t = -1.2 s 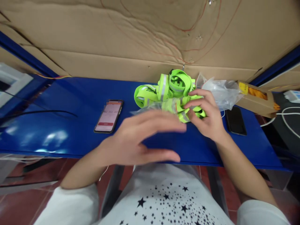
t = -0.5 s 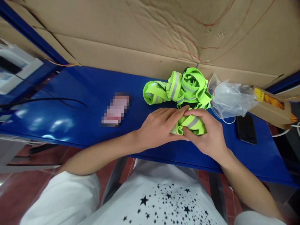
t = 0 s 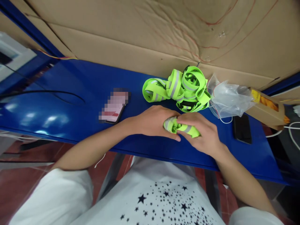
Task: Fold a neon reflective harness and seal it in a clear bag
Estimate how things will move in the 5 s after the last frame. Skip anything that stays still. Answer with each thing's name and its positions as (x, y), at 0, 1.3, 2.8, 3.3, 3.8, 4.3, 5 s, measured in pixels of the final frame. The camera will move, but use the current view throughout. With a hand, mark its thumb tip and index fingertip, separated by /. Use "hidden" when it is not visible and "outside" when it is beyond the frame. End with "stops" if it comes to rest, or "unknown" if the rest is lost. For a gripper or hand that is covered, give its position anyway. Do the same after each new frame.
neon green reflective harness: (180, 128) (177, 123) (172, 135) (171, 127) (168, 126) (163, 142) (160, 138)
clear zip bag: (167, 124) (171, 123) (173, 132) (172, 126) (170, 124) (166, 139) (163, 136)
left hand: (180, 141)/(179, 123) (184, 137)/(184, 115) (181, 124)/(185, 116) (174, 104)/(179, 106) (172, 99)/(177, 103) (182, 119)/(186, 120) (178, 115)/(182, 117)
right hand: (178, 131)/(177, 123) (184, 129)/(180, 128) (187, 124)/(188, 117) (191, 116)/(192, 117) (195, 113)/(194, 112) (182, 131)/(186, 137) (184, 138)/(185, 137)

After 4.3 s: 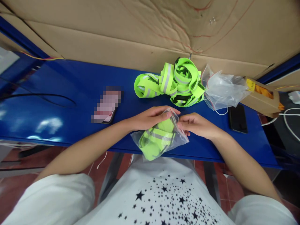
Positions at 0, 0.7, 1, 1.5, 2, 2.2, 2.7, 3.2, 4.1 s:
neon green reflective harness: (157, 137) (154, 134) (155, 129) (155, 119) (157, 120) (156, 121) (158, 122) (160, 126) (162, 132)
clear zip bag: (160, 135) (157, 132) (158, 127) (157, 117) (159, 117) (160, 118) (160, 119) (162, 123) (164, 130)
left hand: (174, 113)/(180, 114) (170, 110)/(176, 111) (168, 104)/(174, 106) (160, 91)/(162, 100) (160, 91)/(164, 99) (161, 93)/(166, 99) (163, 94)/(168, 101) (168, 99)/(172, 106) (176, 127)/(180, 104)
right hand: (176, 125)/(181, 131) (179, 133)/(180, 131) (185, 125)/(181, 127) (184, 113)/(187, 115) (182, 114)/(187, 116) (182, 114)/(187, 116) (181, 113)/(185, 115) (180, 116)/(183, 117) (177, 119)/(180, 119)

